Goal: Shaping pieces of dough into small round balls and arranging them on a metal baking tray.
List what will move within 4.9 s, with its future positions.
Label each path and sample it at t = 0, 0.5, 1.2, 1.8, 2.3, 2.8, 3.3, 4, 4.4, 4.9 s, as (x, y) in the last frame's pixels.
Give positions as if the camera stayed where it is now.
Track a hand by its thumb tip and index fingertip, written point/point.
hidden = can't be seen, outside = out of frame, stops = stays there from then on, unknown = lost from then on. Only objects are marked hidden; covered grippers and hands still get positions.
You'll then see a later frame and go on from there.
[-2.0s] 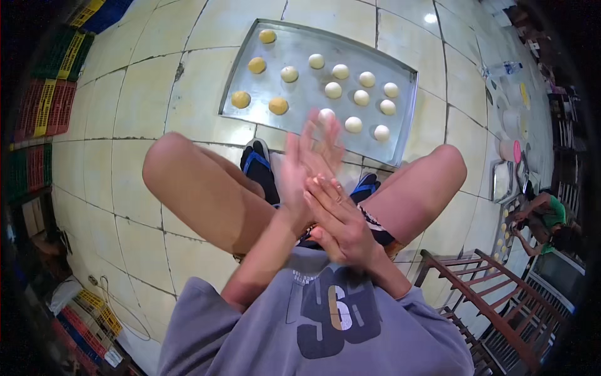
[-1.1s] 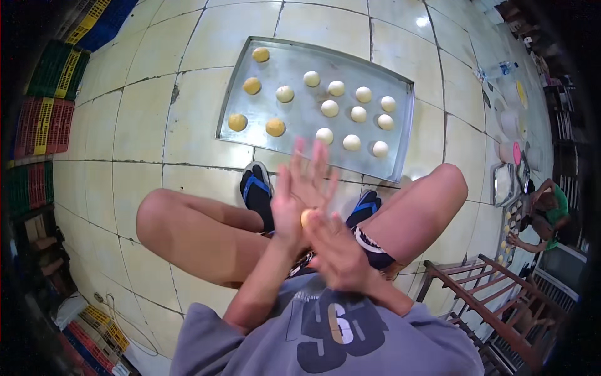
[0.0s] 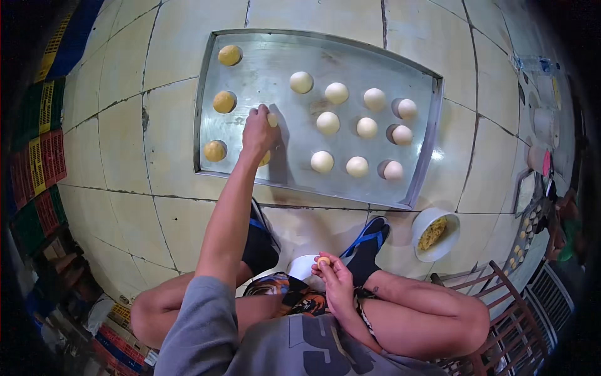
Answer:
white dough ball: (270, 120) (330, 332) outside outside outside outside outside outside outside outside
yellow dough piece: (323, 262) (369, 251) (348, 271) (324, 293) (327, 293) (324, 289) (318, 283) (315, 283) (316, 272) (312, 268)
left hand: (279, 131)/(266, 114) (309, 192)/(337, 185) (332, 257)/(343, 230) (326, 303)/(342, 269) (320, 304)/(339, 277) (335, 307)/(341, 274) (286, 249)/(326, 251) (283, 254)/(325, 259) (287, 250)/(323, 249) (296, 252)/(322, 247)
right hand: (322, 263)/(320, 255) (366, 256)/(378, 236) (347, 273)/(354, 270) (321, 300)/(321, 272) (327, 280)/(320, 258) (332, 272)/(327, 248) (331, 280)/(330, 256) (340, 271)/(344, 243) (329, 274)/(341, 246) (331, 270)/(344, 244)

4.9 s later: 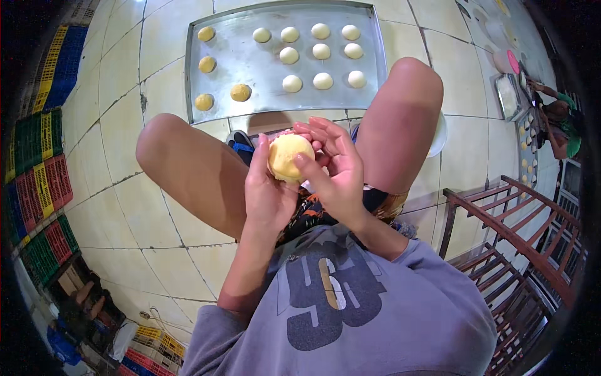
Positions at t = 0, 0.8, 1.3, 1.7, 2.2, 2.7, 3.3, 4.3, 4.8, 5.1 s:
white dough ball: (290, 158) (297, 149) (298, 161) (295, 156) (292, 146) (296, 162) (291, 158) (287, 152) (288, 153) (301, 162)
yellow dough piece: (290, 158) (297, 149) (298, 162) (295, 157) (292, 146) (296, 163) (291, 158) (287, 152) (288, 153) (301, 162)
left hand: (268, 140)/(293, 133) (273, 140)/(289, 129) (279, 141)/(295, 135) (270, 142)/(288, 134) (266, 141)/(285, 130) (275, 144)/(292, 138) (269, 143)/(286, 137) (259, 143)/(279, 133) (255, 145)/(277, 132) (261, 143)/(292, 137)
right hand: (306, 147)/(311, 120) (316, 136)/(315, 119) (300, 141)/(301, 122) (305, 140)/(308, 123) (316, 133)/(320, 118) (297, 146)/(302, 126) (303, 141)/(309, 122) (301, 147)/(310, 126) (310, 140)/(315, 120) (309, 137)/(306, 115)

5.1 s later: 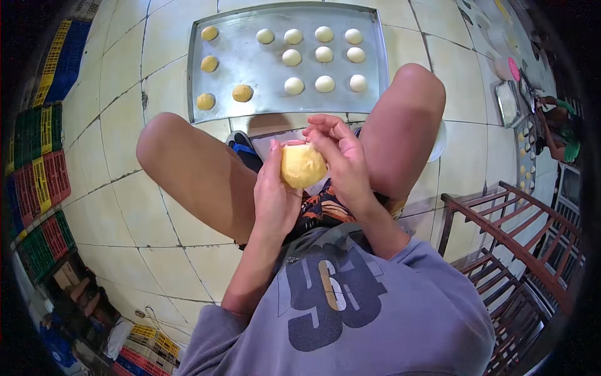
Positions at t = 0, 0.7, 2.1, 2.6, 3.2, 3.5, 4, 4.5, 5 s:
white dough ball: (303, 165) (295, 162) (257, 60) stops
yellow dough piece: (303, 165) (295, 162) (257, 60) stops
left hand: (263, 145)/(294, 140) (271, 139)/(296, 139) (238, 77)/(238, 80) (294, 75)/(293, 73) (272, 57)/(272, 59) (234, 60)/(233, 63) (296, 82)/(289, 80) (350, 91)/(345, 87) (350, 73)/(349, 70)
right hand: (312, 141)/(310, 118) (317, 133)/(307, 119) (291, 73)/(290, 65) (413, 88)/(410, 84) (434, 145)/(432, 147) (405, 143)/(404, 143) (398, 156)/(397, 155) (403, 158)/(402, 158) (445, 149)/(446, 147)

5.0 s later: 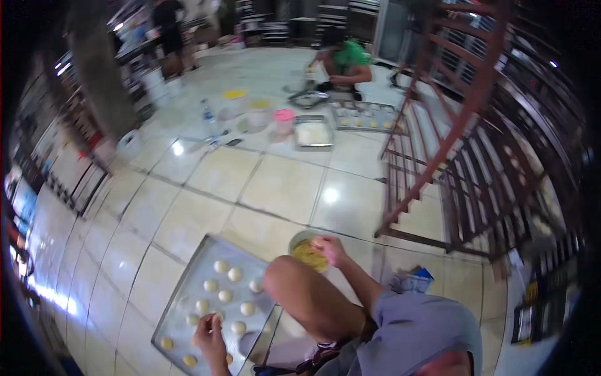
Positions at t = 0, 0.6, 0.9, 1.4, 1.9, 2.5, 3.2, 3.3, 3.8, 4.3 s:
white dough ball: (193, 320) (193, 320) (193, 320) (193, 320) (193, 320) (193, 320) (193, 320) (193, 320) (212, 321) (230, 323)
yellow dough piece: hidden (236, 307) (237, 291) (326, 213) (300, 251) (296, 281) (292, 313) (291, 317) (342, 318) (331, 315)
left hand: (217, 320)/(215, 317) (240, 311)/(231, 302) (236, 300)/(229, 295) (287, 241)/(284, 230) (246, 238)/(255, 226) (210, 320)/(212, 285) (236, 338)/(222, 307) (254, 330)/(247, 306) (220, 322)/(202, 319) (226, 319)/(216, 325)
right hand: (317, 242)/(315, 241) (240, 302)/(236, 300) (243, 291)/(237, 287) (339, 211)/(325, 204) (310, 252)/(297, 237) (290, 334)/(260, 322) (307, 325)/(279, 320) (296, 321)/(270, 315) (343, 317)/(336, 314) (333, 314)/(327, 312)

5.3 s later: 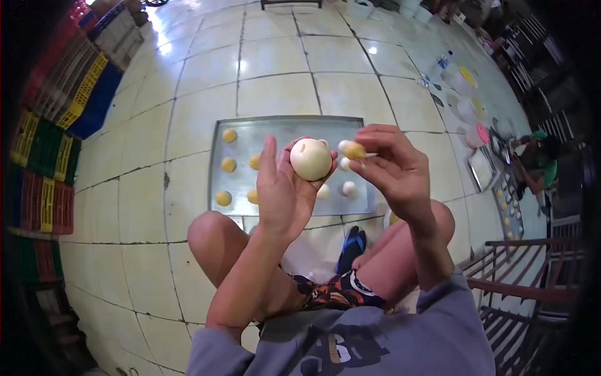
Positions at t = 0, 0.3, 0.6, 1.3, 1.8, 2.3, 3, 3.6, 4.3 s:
white dough ball: (311, 159) (321, 169) (315, 172) (334, 203) (334, 217) (333, 217) (321, 204) (314, 202) (299, 193)
yellow dough piece: (353, 149) (331, 163) (327, 170) (334, 218) (335, 223) (331, 223) (320, 210) (310, 203) (297, 193)
left hand: (268, 138)/(308, 138) (279, 151)/(321, 147) (301, 161)/(316, 153) (343, 234)/(342, 187) (338, 251)/(343, 203) (339, 252)/(339, 203) (300, 189)/(320, 185) (288, 181)/(308, 178) (271, 176)/(293, 171)
right hand: (354, 168)/(359, 137) (337, 180)/(341, 158) (333, 186)/(334, 170) (333, 208)/(325, 173) (331, 196)/(322, 177) (328, 193)/(318, 174) (321, 189)/(312, 178) (320, 183)/(311, 176) (317, 180)/(308, 175)

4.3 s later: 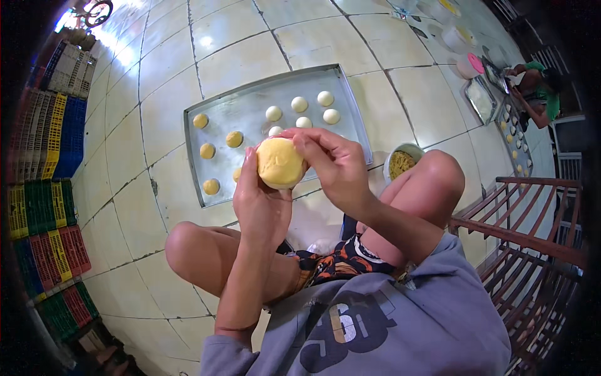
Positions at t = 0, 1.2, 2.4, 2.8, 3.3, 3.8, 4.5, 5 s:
white dough ball: (280, 163) (284, 164) (291, 171) (284, 169) (280, 167) (275, 166) (270, 170) (291, 186)
yellow dough piece: (280, 162) (284, 164) (291, 171) (284, 169) (280, 167) (275, 166) (270, 170) (291, 186)
left hand: (248, 151)/(271, 138) (257, 146)/(279, 139) (266, 145)/(293, 142) (260, 146)/(286, 141) (254, 147)/(281, 140) (247, 156)/(272, 143) (246, 160)/(268, 145) (236, 158)/(294, 153)
right hand: (298, 144)/(287, 138) (297, 142)/(292, 129) (293, 148)/(295, 129) (287, 153)/(289, 133) (289, 148)/(289, 132) (284, 148)/(284, 128) (284, 150)/(286, 123) (285, 156)/(274, 138)

